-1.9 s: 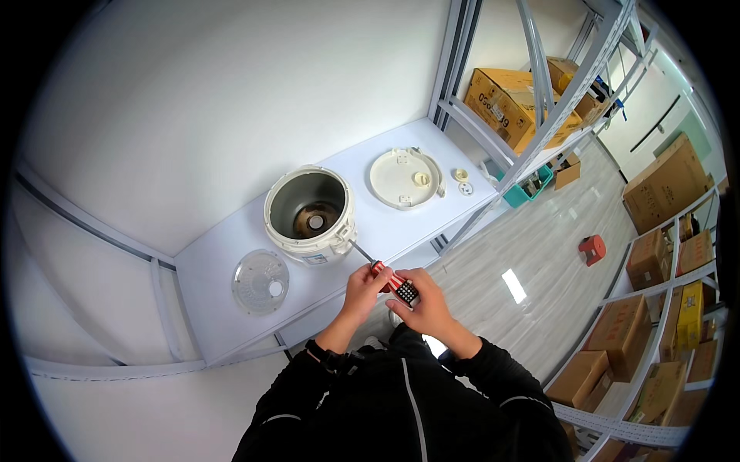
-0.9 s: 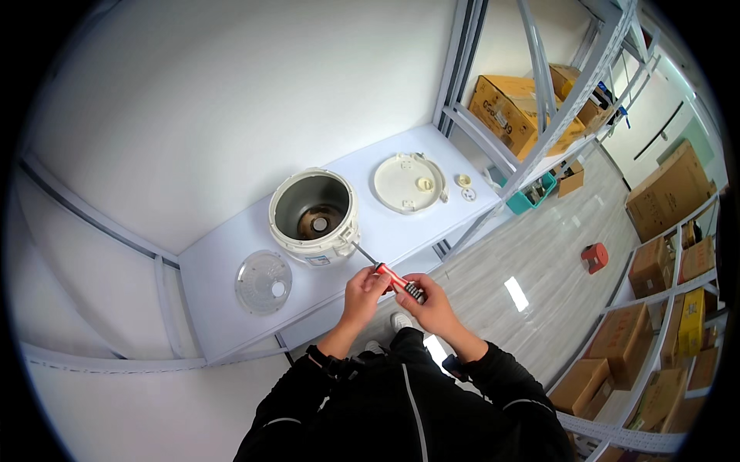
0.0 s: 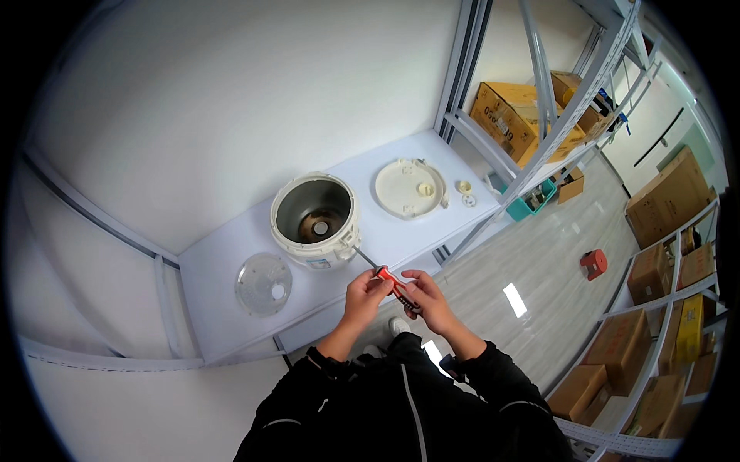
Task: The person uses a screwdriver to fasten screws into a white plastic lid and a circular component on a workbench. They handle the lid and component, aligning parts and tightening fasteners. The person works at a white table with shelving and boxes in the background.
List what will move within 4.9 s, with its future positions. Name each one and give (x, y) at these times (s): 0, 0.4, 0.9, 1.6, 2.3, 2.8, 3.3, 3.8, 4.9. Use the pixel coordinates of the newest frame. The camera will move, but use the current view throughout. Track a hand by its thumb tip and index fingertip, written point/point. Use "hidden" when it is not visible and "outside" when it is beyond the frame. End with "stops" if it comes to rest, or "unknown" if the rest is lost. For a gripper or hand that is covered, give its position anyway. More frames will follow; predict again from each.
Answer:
red-handled screwdriver: (387, 278) (386, 280) (390, 276) (387, 278) (398, 282) (395, 249) (370, 233) (381, 230) (401, 224)
small white plastic hinge cover: (346, 248) (346, 248) (346, 248) (346, 248) (346, 248) (346, 248) (353, 243) (363, 251) (383, 233)
left hand: (387, 281)/(387, 269) (388, 278)/(386, 267) (377, 270)/(382, 259) (352, 248)/(364, 248) (362, 256)/(371, 254) (338, 269)/(343, 270) (340, 266)/(342, 265) (354, 265)/(354, 262) (389, 251)/(386, 248)
right hand: (407, 285)/(401, 276) (390, 303)/(397, 279) (399, 296)/(401, 277) (399, 307)/(396, 273) (407, 302)/(407, 281) (391, 273)/(383, 250) (368, 261)/(360, 241) (379, 256)/(374, 245) (404, 239)/(402, 228)

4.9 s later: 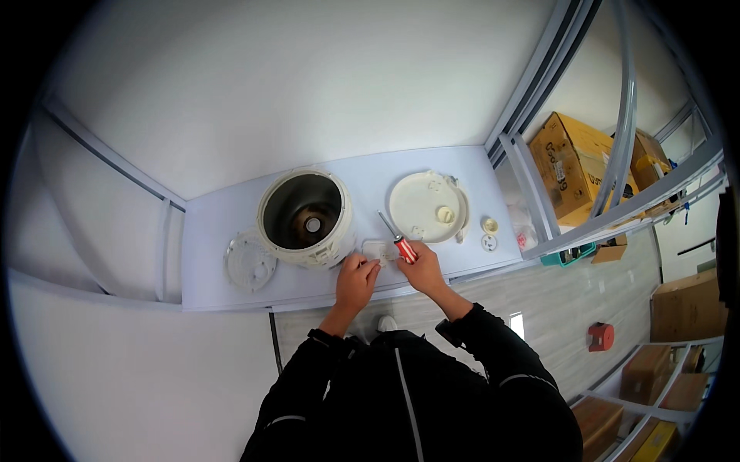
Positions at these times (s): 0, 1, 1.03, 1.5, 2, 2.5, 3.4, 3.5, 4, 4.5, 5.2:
red-handled screwdriver: (401, 243) (425, 244) (425, 245) (393, 269) (368, 287) (362, 297) (357, 296) (357, 294) (359, 290) (361, 290) (399, 286)
left hand: (377, 268)/(376, 263) (397, 273)/(399, 262) (397, 273)/(399, 261) (354, 278)/(354, 272) (326, 262)/(321, 240) (328, 264)/(324, 239) (330, 263)/(326, 237) (330, 264)/(326, 237) (326, 265)/(325, 238) (324, 264)/(324, 237) (315, 273)/(314, 251)
right hand: (399, 260)/(401, 247) (417, 261)/(422, 255) (417, 263)/(421, 256) (401, 287)/(398, 268) (377, 307)/(379, 285) (365, 316)/(367, 299) (359, 314)/(362, 298) (359, 313)/(363, 298) (361, 308)/(364, 293) (364, 309)/(368, 295) (393, 305)/(404, 290)

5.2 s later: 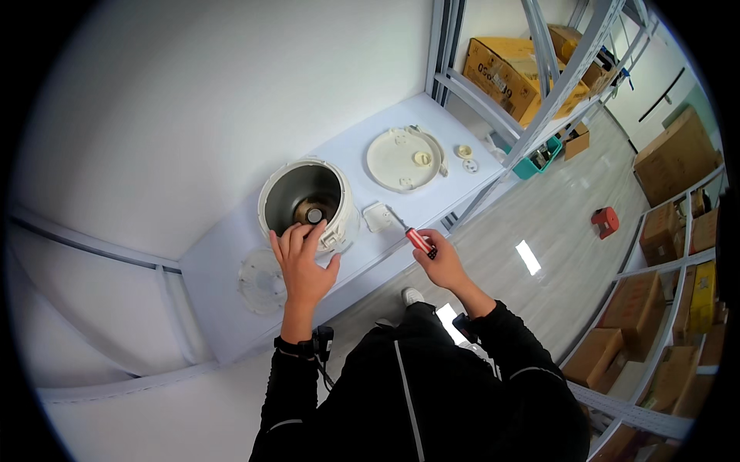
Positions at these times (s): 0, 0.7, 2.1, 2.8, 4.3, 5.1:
red-handled screwdriver: (412, 233) (442, 202) (360, 225) (362, 221) (354, 222) (431, 198)
small white plastic hinge cover: (378, 217) (373, 216) (341, 254) (333, 249) stops
left hand: (333, 251)/(325, 228) (390, 236)/(386, 223) (335, 271)/(333, 262) (332, 261)/(318, 246) (336, 253)/(319, 235) (403, 232)/(393, 222)
right hand: (415, 253)/(417, 236) (450, 220)/(445, 203) (353, 251)/(354, 239) (348, 247)/(353, 235) (345, 245)/(354, 238) (430, 220)/(430, 210)

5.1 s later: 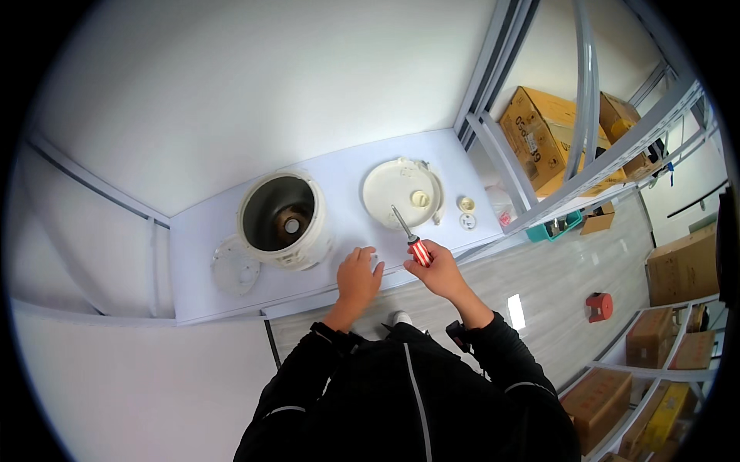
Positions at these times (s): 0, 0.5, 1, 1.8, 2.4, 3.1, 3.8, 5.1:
red-handled screwdriver: (415, 243) (425, 239) (416, 251) (398, 265) (353, 295) (332, 299) (322, 304) (322, 306)
left hand: (380, 265)/(374, 252) (380, 246)/(379, 246) (360, 236)/(365, 233) (349, 256)/(353, 254) (329, 274)/(335, 268) (320, 280)/(326, 277) (313, 280)/(323, 274) (323, 297)/(327, 277)
right hand: (406, 264)/(410, 254) (431, 263)/(428, 236) (434, 269)/(421, 246) (420, 278)/(402, 261) (361, 314)/(356, 292) (332, 322)/(335, 301) (319, 326)/(324, 302) (315, 341)/(327, 298)

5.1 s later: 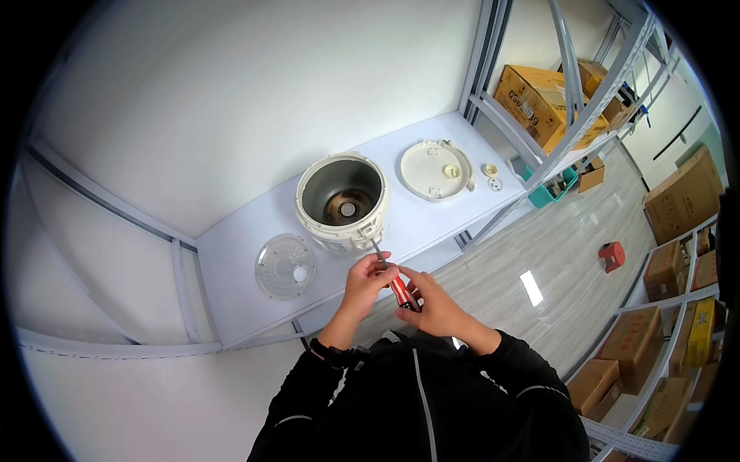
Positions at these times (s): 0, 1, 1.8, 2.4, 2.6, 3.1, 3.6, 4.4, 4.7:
red-handled screwdriver: (394, 278) (395, 274) (399, 274) (400, 273) (401, 274) (399, 274) (402, 270) (323, 265) (319, 268)
left hand: (392, 271)/(389, 254) (392, 276)/(395, 261) (395, 267)/(395, 260) (395, 267)/(396, 260) (395, 267)/(397, 259) (391, 265)/(396, 264) (352, 258)/(347, 249) (266, 286)/(245, 280) (273, 273)/(257, 260)
right hand: (399, 312)/(401, 267) (406, 302)/(402, 273) (402, 303)/(405, 266) (401, 303)/(404, 267) (403, 297)/(401, 272) (404, 309)/(402, 270) (416, 287)/(409, 267) (328, 289)/(329, 282) (319, 290)/(321, 284)

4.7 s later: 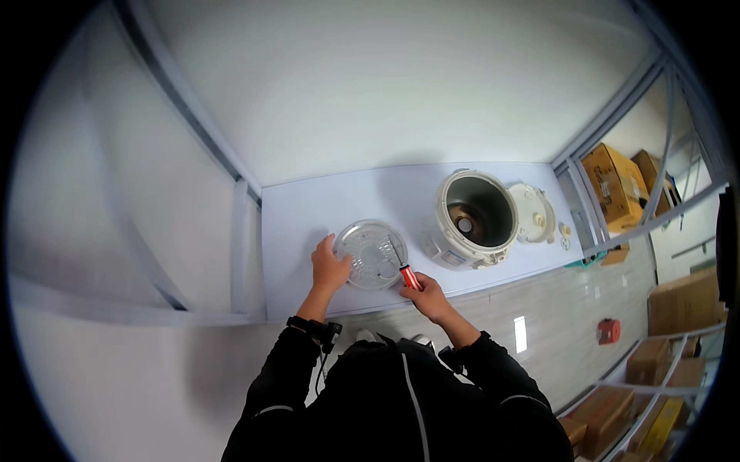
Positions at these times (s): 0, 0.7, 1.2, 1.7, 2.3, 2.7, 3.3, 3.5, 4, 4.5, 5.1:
red-handled screwdriver: (406, 269) (392, 260) (428, 231) (502, 199) (498, 198) (500, 199) (500, 197) (500, 195) (489, 170) (516, 183) (511, 176)
round metal inner lid: (370, 254) (358, 251) (375, 228) (465, 206) (474, 211) (472, 213) (470, 212) (470, 211) (466, 206) (464, 206) (465, 198)
left hand: (346, 256)/(330, 235) (326, 259)/(319, 236) (338, 244)/(321, 217) (419, 227)/(406, 209) (447, 240)/(430, 225) (444, 237)/(426, 222) (444, 236)/(425, 221) (446, 236)/(426, 221) (448, 247)/(431, 231) (457, 253)/(406, 210) (473, 266)/(429, 220)
right hand: (400, 291)/(401, 285) (386, 282)/(390, 271) (423, 259)/(426, 237) (500, 222)/(499, 206) (503, 217)/(500, 204) (505, 218)/(502, 204) (505, 216)/(500, 201) (504, 213)/(499, 197) (492, 189)/(490, 184) (513, 203)/(512, 200) (508, 194)/(503, 189)

